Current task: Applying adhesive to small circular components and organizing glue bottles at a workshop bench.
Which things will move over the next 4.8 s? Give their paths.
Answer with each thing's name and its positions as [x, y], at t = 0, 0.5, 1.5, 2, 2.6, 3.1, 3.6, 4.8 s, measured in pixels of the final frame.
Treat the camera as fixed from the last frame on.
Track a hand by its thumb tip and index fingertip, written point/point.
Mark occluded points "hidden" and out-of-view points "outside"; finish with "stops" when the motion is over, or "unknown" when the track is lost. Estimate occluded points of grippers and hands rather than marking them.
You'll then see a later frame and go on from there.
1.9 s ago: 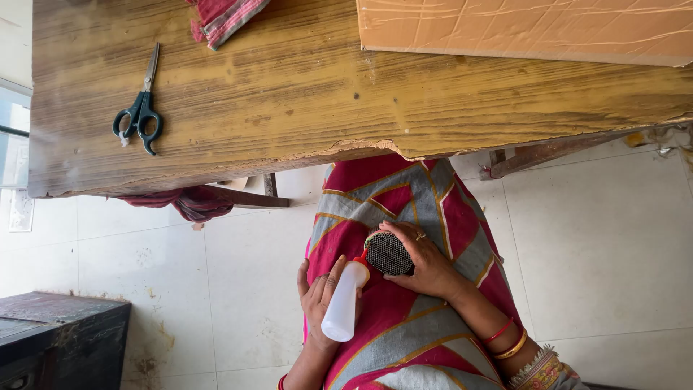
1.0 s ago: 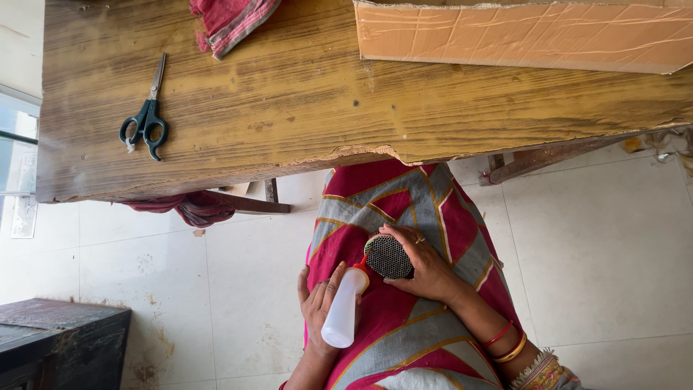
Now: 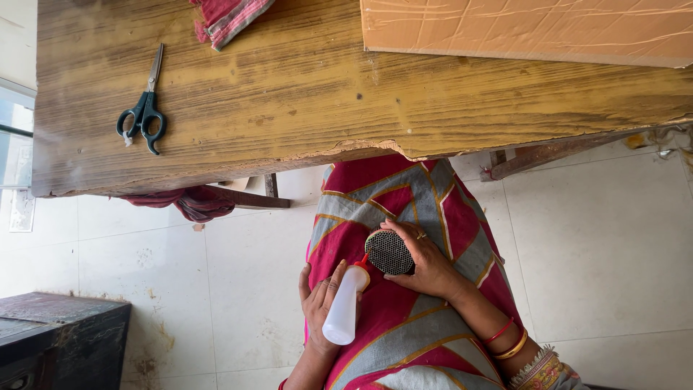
left hand: [362, 286]/[341, 259] [359, 288]/[341, 262] [357, 291]/[341, 266] [357, 293]/[341, 268] [354, 294]/[344, 276] [355, 285]/[340, 262] [356, 285]/[340, 261] [354, 286]/[342, 267]

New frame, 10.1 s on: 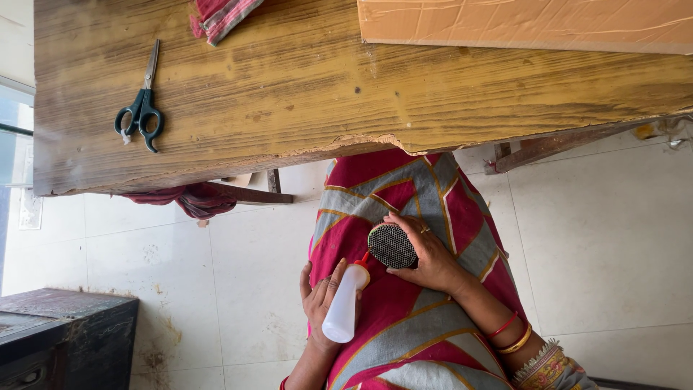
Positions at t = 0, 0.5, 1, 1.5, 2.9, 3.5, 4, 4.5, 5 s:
white squeeze glue bottle with red nozzle: [345, 303] [344, 305] [343, 307] [347, 309] [353, 299] [356, 303] [378, 278] [399, 284] [381, 284]
round bundle of small metal ferrules: [392, 246] [393, 246] [391, 244] [392, 242] [391, 241] [393, 241] [426, 227] stops
left hand: [360, 285]/[341, 258] [359, 287]/[342, 261] [358, 288]/[341, 264] [360, 290]/[345, 264] [366, 282]/[349, 253] [371, 285]/[355, 256] [399, 265]/[394, 243] [414, 269]/[405, 237] [399, 264]/[388, 238]
right hand: [388, 272]/[389, 214] [387, 272]/[389, 213] [386, 271]/[392, 209] [389, 266]/[388, 218] [389, 266]/[386, 220] [390, 265]/[388, 218] [409, 251]/[436, 204] [405, 252]/[432, 208] [407, 245]/[431, 204]

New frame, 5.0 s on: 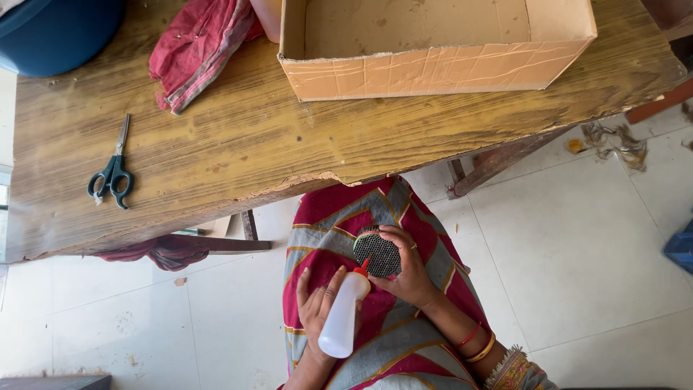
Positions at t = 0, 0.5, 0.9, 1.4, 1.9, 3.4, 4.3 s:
white squeeze glue bottle with red nozzle: [343, 314] [343, 303] [314, 299] [291, 276] [149, 160] [73, 123] [237, 279]
round bundle of small metal ferrules: [378, 253] [375, 255] [375, 255] [362, 269] stops
left hand: [359, 292]/[344, 270] [354, 283]/[337, 258] [331, 286]/[326, 264] [291, 269]/[312, 258] [144, 150]/[179, 136] [60, 109]/[91, 100] [233, 273]/[266, 256]
right hand: [368, 275]/[382, 234] [365, 278]/[377, 239] [363, 277]/[377, 235] [360, 298]/[358, 241] [288, 152]/[276, 114] [246, 76]/[242, 68] [385, 248]/[378, 244]

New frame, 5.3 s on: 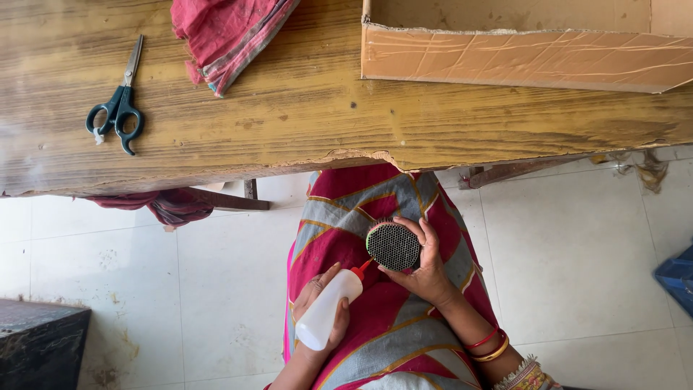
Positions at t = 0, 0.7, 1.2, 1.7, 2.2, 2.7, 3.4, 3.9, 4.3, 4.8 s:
white squeeze glue bottle with red nozzle: [327, 310] [342, 316] [347, 309] [347, 309] [328, 269] [410, 270] [449, 302] [455, 309] [450, 314] [462, 328]
round bundle of small metal ferrules: [393, 245] [389, 249] [386, 251] [388, 251] [453, 229] [562, 236] [555, 244] [554, 242] [547, 239] [525, 239]
left hand: [347, 296]/[336, 266] [362, 297]/[344, 265] [359, 288]/[347, 259] [362, 287]/[346, 259] [338, 265]/[350, 246] [432, 266]/[433, 230] [475, 288]/[473, 251] [473, 287]/[475, 250] [473, 291]/[473, 257] [481, 313]/[489, 272]
right hand: [381, 269]/[420, 217] [379, 270]/[413, 223] [376, 272]/[406, 231] [377, 273]/[408, 230] [422, 246]/[506, 222] [518, 239]/[662, 255] [509, 247]/[643, 262] [507, 249]/[643, 264] [504, 246]/[636, 257] [486, 247]/[606, 257]

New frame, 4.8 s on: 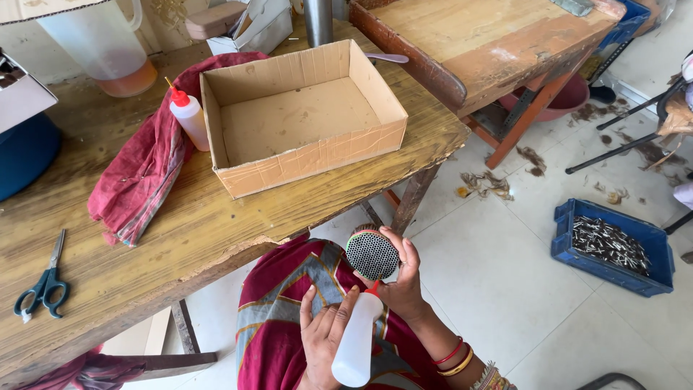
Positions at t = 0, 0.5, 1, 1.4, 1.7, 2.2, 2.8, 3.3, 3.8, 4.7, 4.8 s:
white squeeze glue bottle with red nozzle: [357, 338] [358, 336] [315, 335] [326, 331] [326, 329] [327, 322] [327, 316] [336, 337] stops
round bundle of small metal ferrules: [372, 253] [362, 262] [373, 255] [371, 256] [369, 259] [353, 279] [375, 271] [379, 271] [375, 270] stops
left hand: [367, 319]/[352, 286] [361, 321]/[351, 285] [329, 314]/[326, 301] [336, 308]/[319, 285] [339, 305]/[317, 280] unknown
right hand: [357, 273]/[404, 239] [351, 280]/[387, 250] [358, 278]/[408, 234] [357, 276]/[405, 238] [354, 279]/[401, 240] [349, 300]/[364, 253] [359, 294]/[392, 250] [363, 295]/[412, 250] [361, 294]/[407, 248] stops

